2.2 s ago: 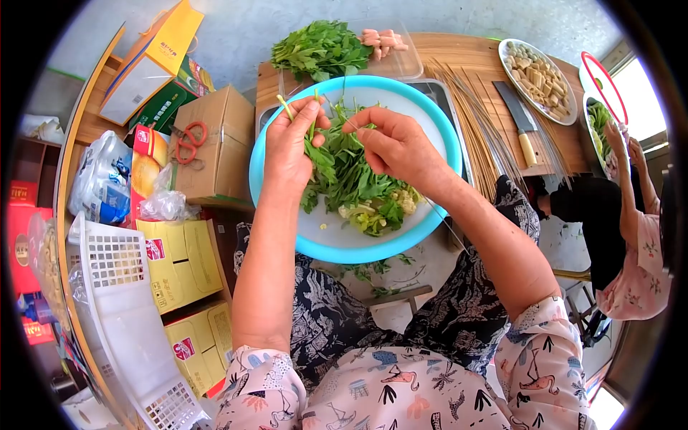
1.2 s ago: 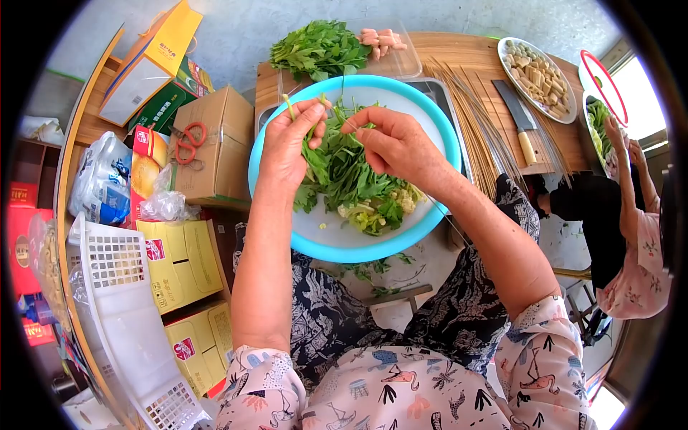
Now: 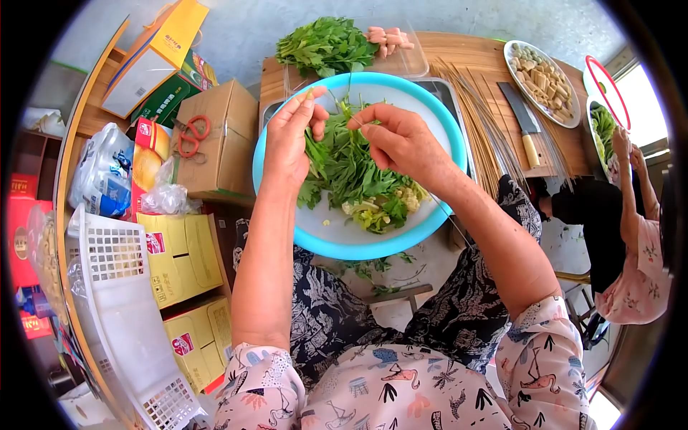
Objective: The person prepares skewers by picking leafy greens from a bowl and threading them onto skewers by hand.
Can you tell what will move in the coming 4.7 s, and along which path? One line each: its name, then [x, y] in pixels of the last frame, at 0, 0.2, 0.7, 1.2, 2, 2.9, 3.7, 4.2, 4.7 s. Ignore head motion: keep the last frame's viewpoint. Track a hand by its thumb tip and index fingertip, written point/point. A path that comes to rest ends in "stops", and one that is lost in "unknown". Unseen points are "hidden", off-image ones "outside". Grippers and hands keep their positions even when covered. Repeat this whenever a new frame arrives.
thin metal skewer: [420, 183] [420, 184] [419, 184] [419, 185] [419, 181] [464, 122] [475, 134] [461, 132] [453, 134]
leafy green sprig: hidden hidden hidden hidden hidden [440, 67] [447, 67] [431, 71] [413, 74]
leafy green sprig: [311, 140] [311, 140] [315, 140] [315, 139] [331, 135] [437, 71] [442, 71] [425, 75] [403, 77]
leafy green sprig: hidden hidden hidden hidden hidden hidden [370, 133] [319, 132] [294, 143]
left hand: [311, 99]/[322, 98] [312, 98]/[318, 97] [318, 100]/[321, 101] [318, 102]/[319, 100] [337, 110]/[338, 105] [385, 146]/[383, 140] [386, 124]/[375, 124] [322, 88]/[321, 90] [295, 95]/[296, 91]

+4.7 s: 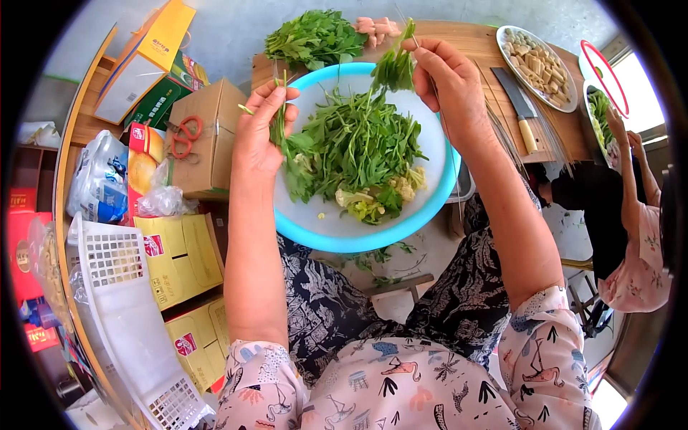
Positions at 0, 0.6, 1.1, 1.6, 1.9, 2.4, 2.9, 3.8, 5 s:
thin metal skewer: [443, 120] [449, 117] [470, 116] [472, 117] [479, 116] [482, 120] [483, 125] [437, 176] [427, 175]
leafy green sprig: [398, 60] [405, 61] [436, 61] [442, 61] [450, 63] [455, 66] [455, 68] hidden hidden
leafy green sprig: [388, 64] [396, 64] [429, 63] [437, 63] [446, 65] [450, 68] [449, 70] hidden hidden
leafy green sprig: [282, 138] [306, 145] [330, 166] [326, 148] [313, 133] [324, 160] [369, 162] [303, 135] [308, 141]
thick-stemmed leafy sprig: hidden hidden hidden hidden [323, 91] [336, 132] [389, 146] [319, 112] [326, 118]
left hand: [280, 90]/[281, 86] [327, 101]/[324, 102] [357, 125]/[364, 128] [359, 125]/[349, 115] [335, 105]/[322, 92] [348, 121]/[349, 119] [403, 147]/[398, 142] [310, 87]/[311, 83] [319, 93]/[317, 89]
right hand: [419, 52]/[402, 49] [430, 52]/[411, 48] [455, 48]/[435, 41] [458, 49]/[437, 43] [467, 47]/[451, 47] [475, 45]/[458, 48] [475, 50]/[459, 51] [387, 124]/[373, 134] [375, 125]/[364, 133]

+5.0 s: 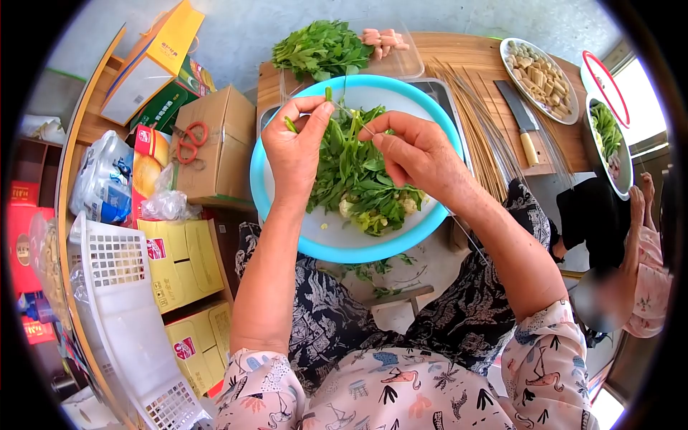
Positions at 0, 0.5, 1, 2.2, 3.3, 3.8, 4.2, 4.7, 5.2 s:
thin metal skewer: [430, 189] [429, 188] [428, 187] [481, 142] [427, 179] stops
leafy green sprig: [314, 153] [313, 153] [317, 153] [312, 136] [308, 142] [308, 142] [310, 143] stops
thick-stemmed leafy sprig: [332, 131] [330, 132] [331, 130] [394, 66] hidden hidden hidden hidden hidden
leafy green sprig: hidden hidden hidden [320, 131] [314, 124] [316, 124] [319, 125] [336, 126] hidden
left hand: [326, 106]/[324, 102] [327, 104]/[323, 100] [326, 102]/[322, 100] [311, 110]/[313, 100] [313, 98]/[323, 99] [313, 99]/[325, 99] [315, 102]/[324, 102] [319, 99]/[335, 103] [310, 105]/[323, 95]

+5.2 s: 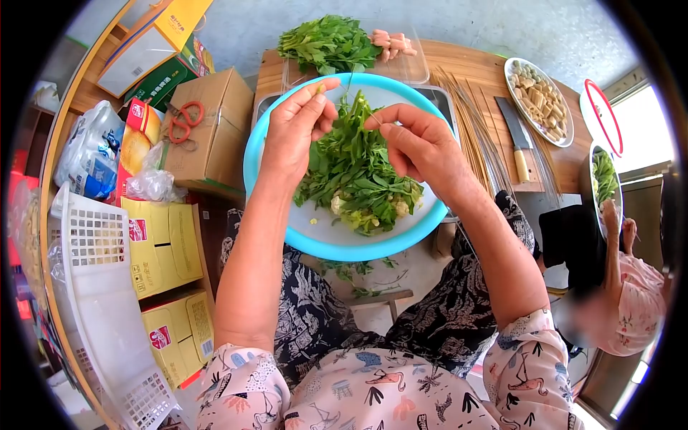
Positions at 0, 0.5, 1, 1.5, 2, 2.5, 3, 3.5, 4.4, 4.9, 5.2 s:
thin metal skewer: [432, 185] [431, 188] [429, 189] [428, 190] [428, 190] [427, 191] [425, 189] [464, 149] [473, 165] [476, 154] [480, 155]
leafy green sprig: [320, 134] [321, 135] [320, 135] [319, 136] [319, 136] [317, 140] [336, 142] [415, 77] [422, 90] [431, 86] [435, 90]
thin leafy green sprig: hidden hidden hidden hidden hidden hidden hidden hidden [313, 99] [329, 137] [350, 138]
left hand: [322, 96]/[335, 88] [321, 97]/[328, 92] [323, 97]/[327, 91] [325, 98]/[329, 92] [324, 99]/[327, 91] [323, 102]/[325, 96] [339, 115]/[340, 111] [325, 98]/[329, 95] [298, 83]/[293, 63] [342, 124]/[346, 117] [366, 128]/[352, 115]

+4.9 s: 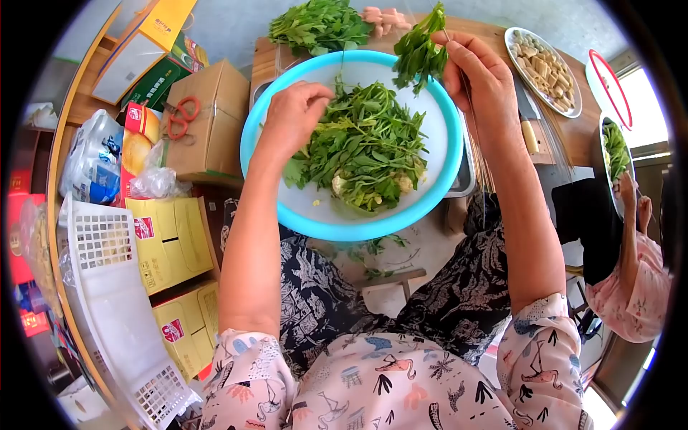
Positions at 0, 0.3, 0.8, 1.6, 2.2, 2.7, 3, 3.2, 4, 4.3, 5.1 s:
thin metal skewer: [474, 120] [478, 121] [501, 126] [495, 130] [496, 128] [474, 126] [466, 138] [454, 145] [426, 163] stops
leafy green sprig: [417, 52] [421, 55] [469, 59] [458, 67] [459, 70] [421, 60] [400, 71] [382, 78] hidden hidden hidden
thin leafy green sprig: [320, 116] [346, 116] [339, 95] [378, 133] [353, 115] [336, 114] [313, 104] [308, 100] stops
broad-leaved green sprig: hidden hidden hidden hidden [366, 124] [355, 121] [338, 113] [335, 108] [331, 110] [331, 112] [327, 114]
left hand: [332, 101]/[337, 94] [361, 105]/[346, 93] [335, 106]/[332, 89] [403, 121]/[400, 117] [349, 84]/[359, 84] [344, 80]/[352, 80] [330, 72]/[330, 70] [324, 69]/[324, 65] stops
right hand: [452, 46]/[433, 39] [459, 44]/[438, 41] [496, 45]/[477, 43] [491, 45]/[472, 43] [490, 47]/[470, 48] [454, 47]/[432, 43] [428, 62]/[408, 64] [414, 73]/[397, 76] [379, 104]/[369, 108] stops

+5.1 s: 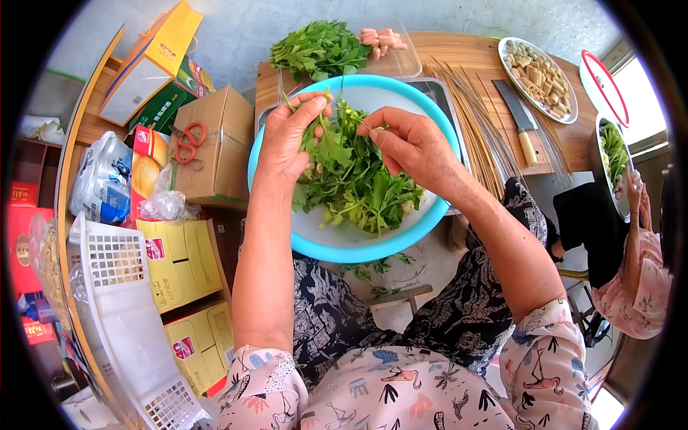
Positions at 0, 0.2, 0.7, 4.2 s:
left hand: [322, 99]/[324, 96] [324, 101]/[325, 99] [333, 101]/[341, 98] [316, 102]/[320, 100]

